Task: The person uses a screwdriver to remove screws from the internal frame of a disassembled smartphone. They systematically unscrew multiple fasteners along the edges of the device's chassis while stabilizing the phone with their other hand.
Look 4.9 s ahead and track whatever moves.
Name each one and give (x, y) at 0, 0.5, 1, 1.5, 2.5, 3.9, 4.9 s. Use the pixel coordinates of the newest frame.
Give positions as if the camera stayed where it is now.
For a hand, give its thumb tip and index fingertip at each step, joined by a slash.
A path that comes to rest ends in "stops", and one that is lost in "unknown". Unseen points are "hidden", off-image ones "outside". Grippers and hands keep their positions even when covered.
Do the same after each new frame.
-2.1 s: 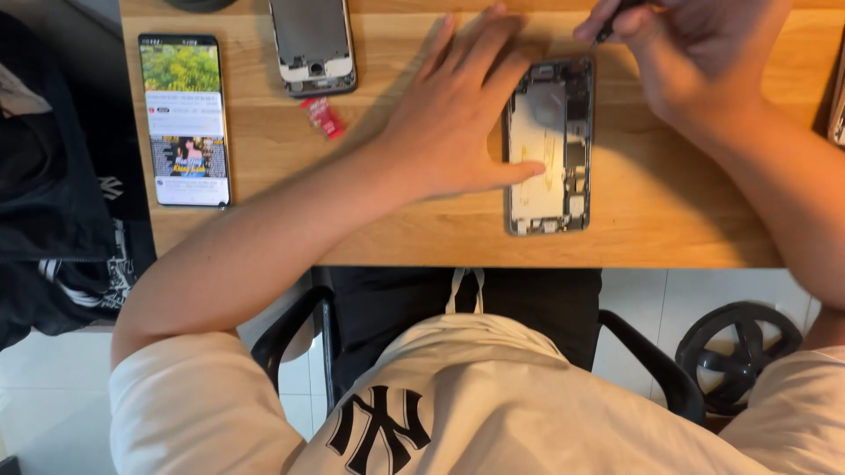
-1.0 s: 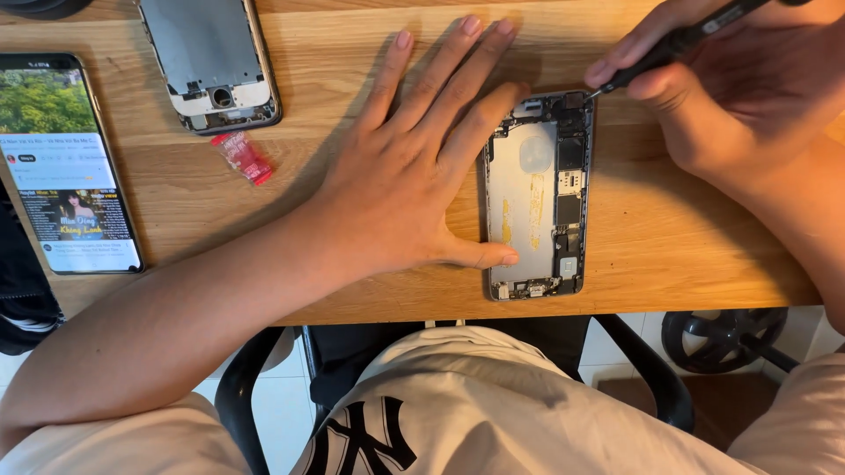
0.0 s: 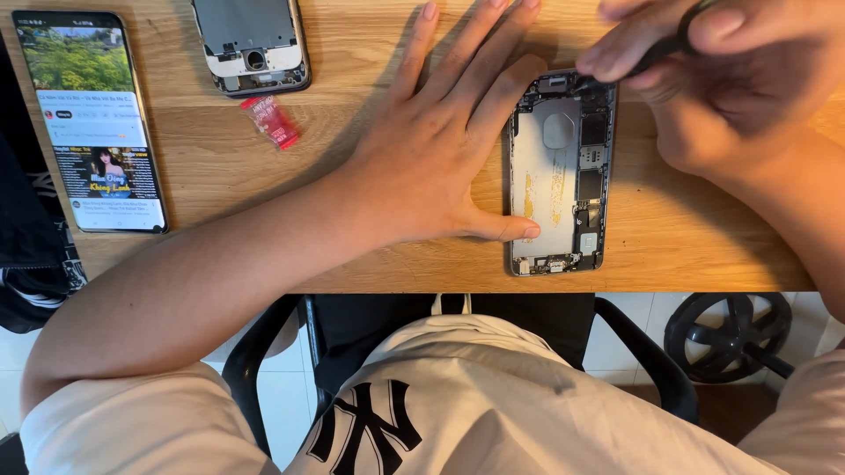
black precision screwdriver: (654, 55) (656, 56) (652, 65) (662, 58) (649, 63) (705, 59) (707, 74)
left hand: (536, 238)/(534, 61) (535, 243)/(538, 54) (534, 240)/(536, 59) (548, 221)/(545, 59) (564, 138)/(559, 129) (533, 220)/(540, 73) (535, 224)/(538, 76)
right hand: (659, 59)/(715, 34) (629, 74)/(734, 32) (613, 110)/(728, 39) (664, 53)/(732, 21) (627, 75)/(673, 58) (644, 74)/(654, 69) (671, 67)/(788, 54)

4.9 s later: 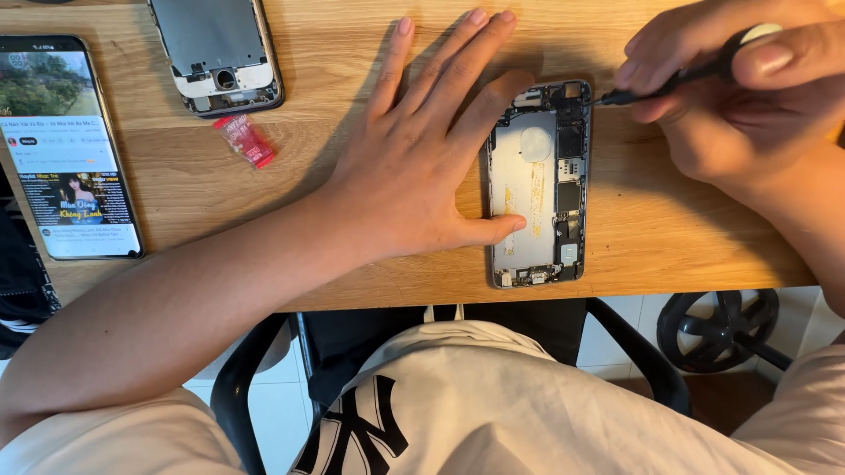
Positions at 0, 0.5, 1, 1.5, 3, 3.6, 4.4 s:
black precision screwdriver: (683, 78) (678, 67) (675, 76) (671, 58) (638, 61) (654, 71) (650, 41)
left hand: (521, 229)/(517, 83) (522, 226)/(531, 70) (519, 230)/(525, 79) (525, 231)/(528, 81) (505, 166)/(504, 107) (548, 144)/(536, 141) (538, 151)/(539, 121)
right hand: (647, 70)/(760, 58) (639, 107)/(764, 50) (676, 77)/(741, 46) (633, 80)/outside (628, 58)/(623, 78) (639, 89)/(638, 74) (650, 35)/(650, 43)

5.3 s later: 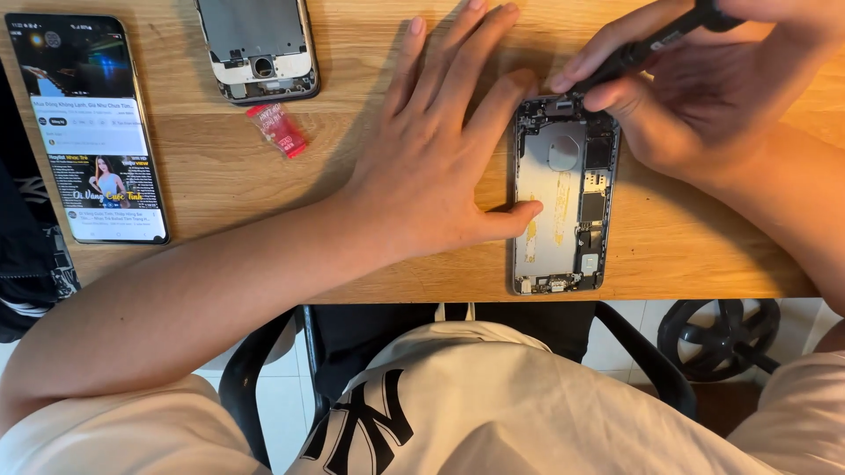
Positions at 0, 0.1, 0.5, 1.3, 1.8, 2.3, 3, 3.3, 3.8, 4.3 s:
black precision screwdriver: (642, 51) (633, 60) (617, 67) (614, 80) (618, 66) (620, 67) (617, 74) stops
left hand: (535, 209)/(519, 91) (534, 212)/(523, 91) (536, 209)/(523, 90) (534, 218)/(524, 93) (461, 245)/(452, 204) (88, 226)/(111, 180) (53, 234)/(108, 181) (50, 222)/(81, 134) (38, 240)/(75, 157) (160, 220)/(135, 169)
right hand: (595, 69)/(619, 57) (591, 71)/(650, 21) (576, 100)/(674, 4) (584, 100)/(680, 46) (600, 79)/(681, 34) (596, 85)/(690, 33) (599, 94)/(695, 43) (585, 103)/(696, 39) (592, 97)/(705, 46) (605, 89)/(698, 45)

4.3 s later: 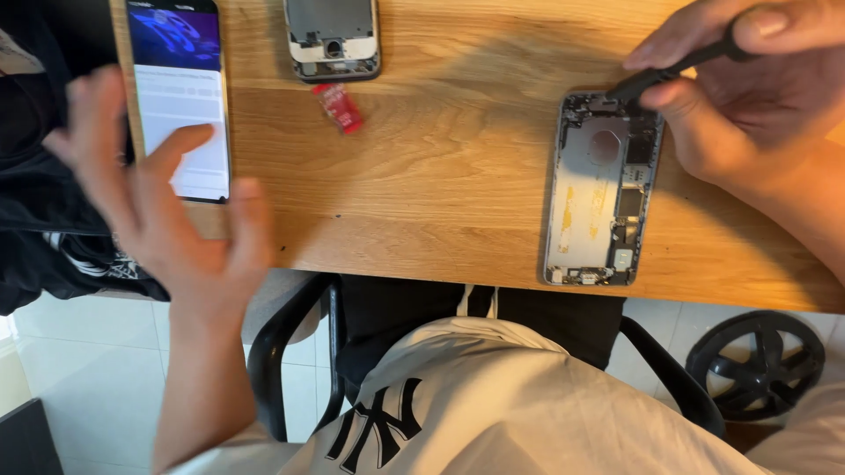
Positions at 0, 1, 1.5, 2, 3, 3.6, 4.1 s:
black precision screwdriver: (677, 67) (703, 66) (681, 56) (670, 86) (663, 67) (662, 79) (665, 96)
left hand: (244, 173)/(225, 130) (603, 124)/(599, 111) (574, 100)/(585, 88) (570, 137)/(585, 111) (578, 198)/(566, 78) (581, 200)/(565, 86) (580, 211)/(567, 81)
right hand: (659, 83)/(756, 38) (671, 82)/(666, 81) (678, 68)/(731, 15) (651, 115)/(730, 18) (639, 78)/(657, 74) (629, 91)/(736, 37) (632, 122)/(737, 63)

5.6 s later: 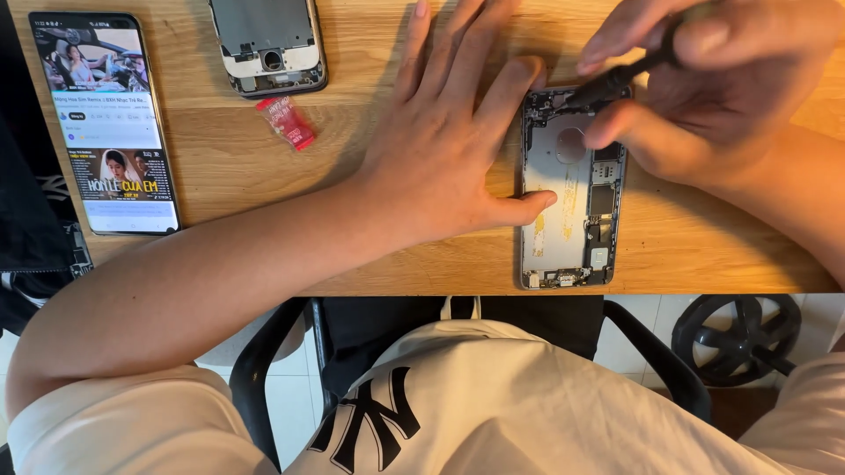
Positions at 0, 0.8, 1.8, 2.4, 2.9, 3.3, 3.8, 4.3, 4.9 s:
black precision screwdriver: (623, 77) (637, 65) (617, 62) (610, 92) (613, 70) (613, 65) (597, 60) (625, 56) (608, 49)
left hand: (551, 205)/(529, 71) (563, 134)/(547, 120) (553, 195)/(519, 81) (546, 198)/(528, 82) (555, 198)/(525, 77) (558, 200)/(525, 74) (556, 196)/(518, 79) (554, 138)/(537, 111) (561, 164)/(545, 116)
right hand: (605, 96)/(702, 39) (618, 76)/(632, 65) (584, 91)/(572, 74) (594, 108)/(656, 84) (602, 91)/(693, 38) (621, 69)/(679, 26) (562, 109)/(640, 2) (609, 69)/(693, 13) (638, 35)/(637, 48)

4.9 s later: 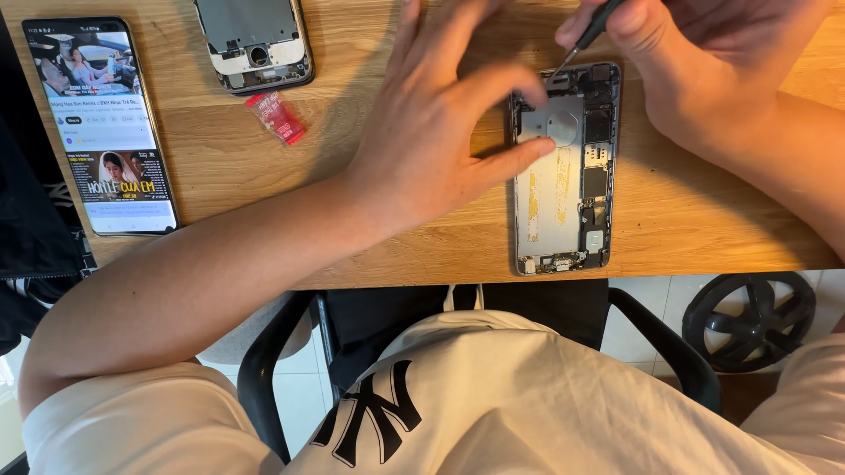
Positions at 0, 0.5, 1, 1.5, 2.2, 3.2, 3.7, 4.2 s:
black precision screwdriver: (594, 26) (585, 42) (580, 55) (590, 49) (590, 52) (606, 36) (656, 48) (714, 63)
left hand: (552, 147)/(534, 99) (547, 172)/(504, 67) (544, 172)/(511, 57) (547, 175)/(506, 64) (546, 171)/(509, 54) (547, 114)/(529, 103) (554, 168)/(564, 112) (543, 278)/(582, 87)
right hand: (623, 9)/(625, 23) (556, 71)/(562, 58) (554, 94)/(635, 16) (601, 52)/(656, 16) (573, 90)/(666, 9) (606, 42)/(632, 9) unknown

